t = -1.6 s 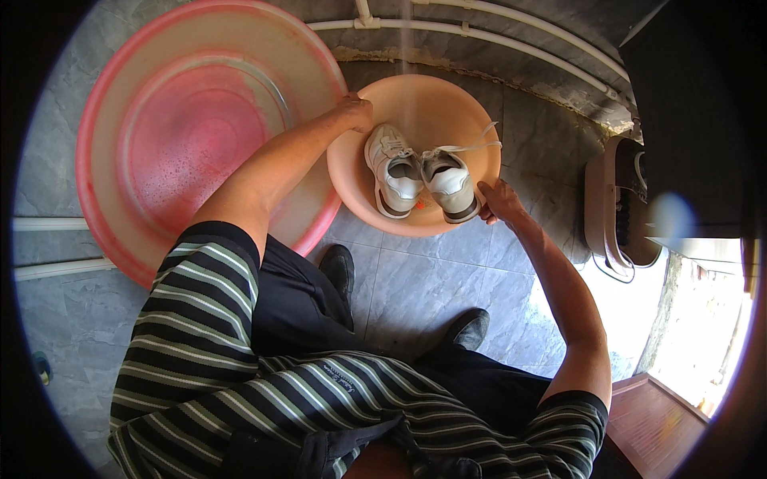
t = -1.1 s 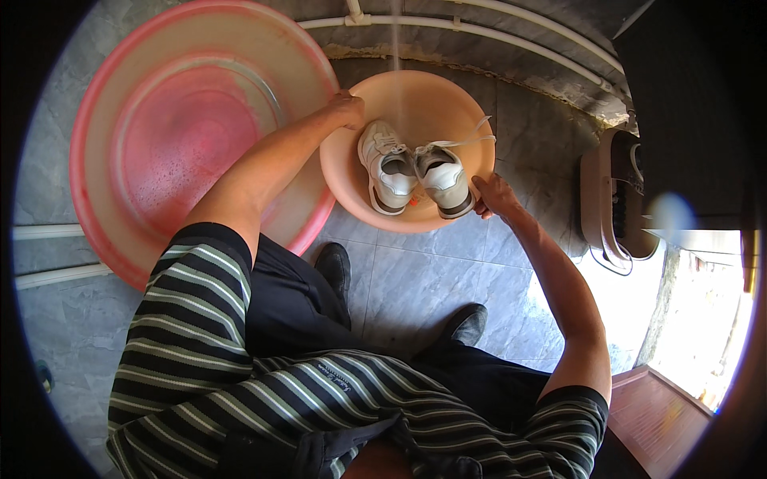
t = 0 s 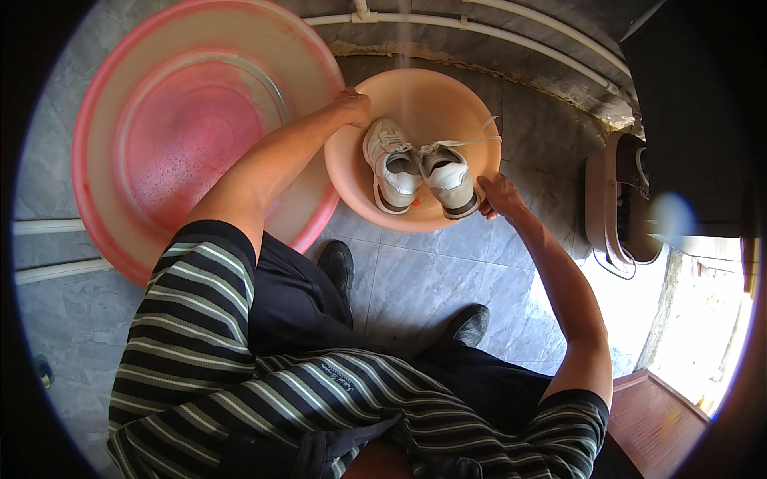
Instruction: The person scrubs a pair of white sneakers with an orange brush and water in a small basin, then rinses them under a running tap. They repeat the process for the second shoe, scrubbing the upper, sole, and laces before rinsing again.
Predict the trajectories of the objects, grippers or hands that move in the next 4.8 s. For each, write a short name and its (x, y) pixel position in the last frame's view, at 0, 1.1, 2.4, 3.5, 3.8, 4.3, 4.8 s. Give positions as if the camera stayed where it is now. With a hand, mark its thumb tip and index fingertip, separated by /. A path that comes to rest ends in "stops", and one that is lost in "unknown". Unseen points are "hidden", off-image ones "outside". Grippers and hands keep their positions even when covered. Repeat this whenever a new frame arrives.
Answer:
white sneaker with brown sole: (392, 165) (392, 165) (364, 156) (369, 164) (383, 166) (382, 159) (398, 173)
orange scrub brush: (417, 202) (417, 202) (414, 155) (395, 148) (409, 127) (407, 139) (480, 166)
left hand: (354, 119)/(354, 110) (387, 111)/(389, 107) (364, 156)/(360, 163) (377, 162)/(384, 164) (400, 156)/(404, 169) (407, 163)/(407, 171) (400, 159)/(414, 155)
right hand: (482, 176)/(482, 194) (483, 125)/(483, 118) (414, 178)/(418, 157) (400, 162)/(404, 150) (406, 143)/(410, 142) (415, 163)/(417, 154) (494, 186)/(501, 175)

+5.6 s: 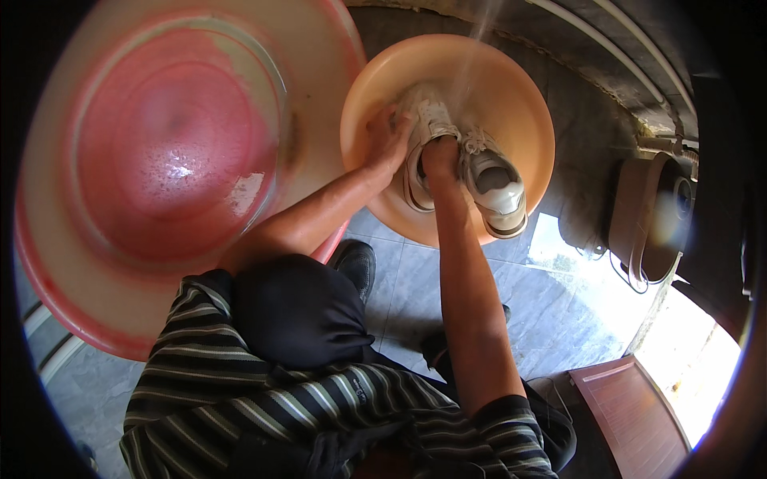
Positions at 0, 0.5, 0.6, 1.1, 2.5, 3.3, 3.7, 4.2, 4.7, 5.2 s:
white sneaker with brown sole: (428, 134) (425, 139) (424, 140) (433, 122) (425, 149) (425, 145) (453, 168) stops
white sneaker with brown sole: (494, 186) (494, 186) (494, 186) (494, 186) (491, 124) (467, 121) (476, 137) (474, 130) (431, 92) (435, 125)
orange scrub brush: hidden hidden hidden hidden (451, 180) (458, 184) (527, 154) (546, 163) (517, 147) (489, 131)
left hand: (413, 116)/(410, 109) (406, 101)/(429, 121) (407, 101)/(427, 121) (426, 99)/(427, 106) (421, 98)/(413, 103) (415, 99)/(410, 120) (453, 114)/(476, 95) (465, 103)/(484, 98) (419, 91)/(407, 94) (457, 119)/(443, 80)
right hand: (434, 134)/(430, 135) (433, 139)/(430, 137) (431, 144)/(431, 135) (426, 143)/(434, 126) (455, 184)/(449, 173) (466, 191)/(463, 181) (526, 177)/(531, 175) (540, 184)/(543, 176) (515, 167)/(506, 170) (470, 142)/(480, 142)

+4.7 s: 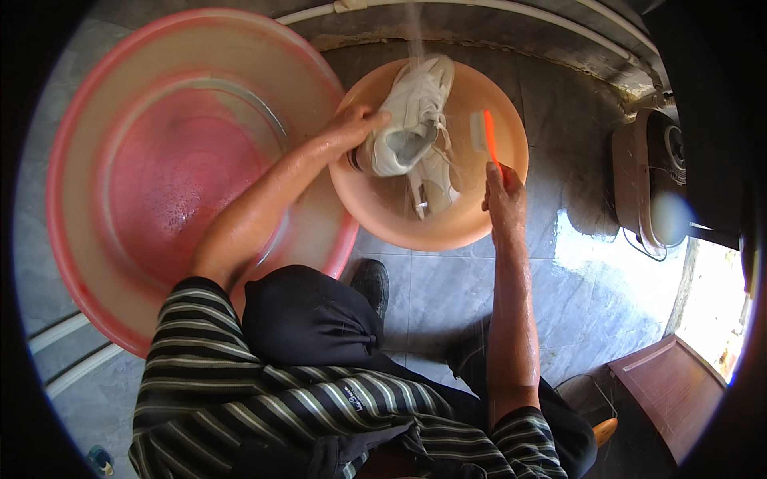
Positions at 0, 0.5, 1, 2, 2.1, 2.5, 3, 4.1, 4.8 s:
white sneaker with brown sole: (410, 116) (419, 144) (435, 115) (438, 106) (438, 106) (440, 107) (441, 109) (429, 106) (439, 160)
orange scrub brush: (490, 145) (462, 137) (470, 76) (469, 66) (469, 67) (471, 69) (473, 72) (461, 67) (493, 116)
left hand: (391, 117)/(386, 122) (426, 134)/(411, 103) (410, 81)/(406, 84) (408, 69)/(406, 77) (408, 69)/(407, 77) (409, 71)/(407, 78) (411, 74)/(410, 80) (404, 70)/(406, 78) (432, 125)/(423, 124)
right hand: (490, 163)/(488, 169) (445, 150)/(458, 149) (457, 89)/(470, 96) (457, 74)/(473, 90) (456, 74)/(473, 91) (457, 78)/(470, 95) (460, 81)/(472, 95) (451, 79)/(465, 88) (495, 138)/(504, 137)

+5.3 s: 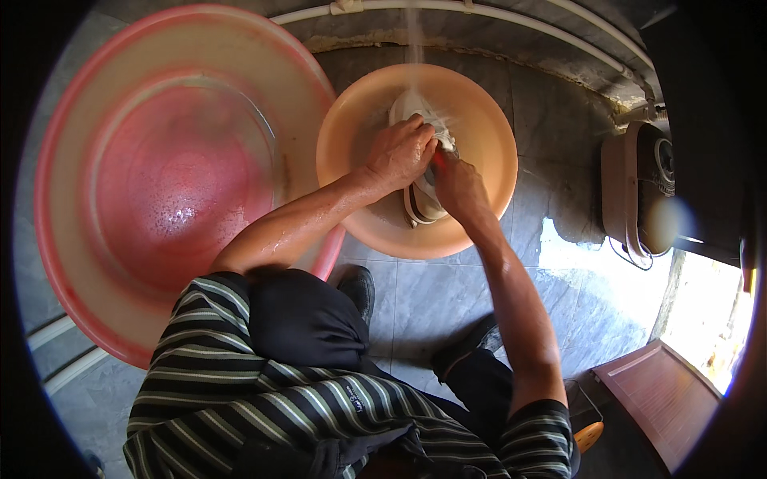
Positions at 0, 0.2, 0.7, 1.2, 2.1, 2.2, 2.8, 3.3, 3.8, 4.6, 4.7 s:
white sneaker with brown sole: hidden hidden hidden hidden (419, 171) (411, 172) (390, 145) (391, 166) (385, 155) (391, 174) (383, 147)
white sneaker with brown sole: (422, 158) (418, 154) (420, 162) (428, 160) (456, 163) (456, 163) (453, 157) (433, 161) (435, 157) (432, 179) (431, 152)
orange scrub brush: (441, 158) (447, 166) (460, 184) (501, 179) (554, 175) (530, 175) (518, 216) stops
left hand: (435, 142)/(425, 143) (433, 142)/(425, 143) (433, 141)/(428, 137) (449, 150)/(444, 147) (416, 150)/(414, 156) (416, 149)/(416, 156) (403, 173)/(360, 135) (401, 191)/(367, 154) (396, 170)/(364, 132) (400, 185)/(373, 140) (396, 175)/(373, 126)
right hand: (437, 168)/(438, 157) (423, 153)/(424, 150) (476, 192)/(474, 197) (458, 173)/(457, 169) (551, 185)/(557, 185) (546, 180)/(556, 176) (435, 175)/(452, 135) (413, 189)/(452, 153) (413, 174)/(451, 140) (420, 190)/(440, 151) (417, 177)/(440, 136)

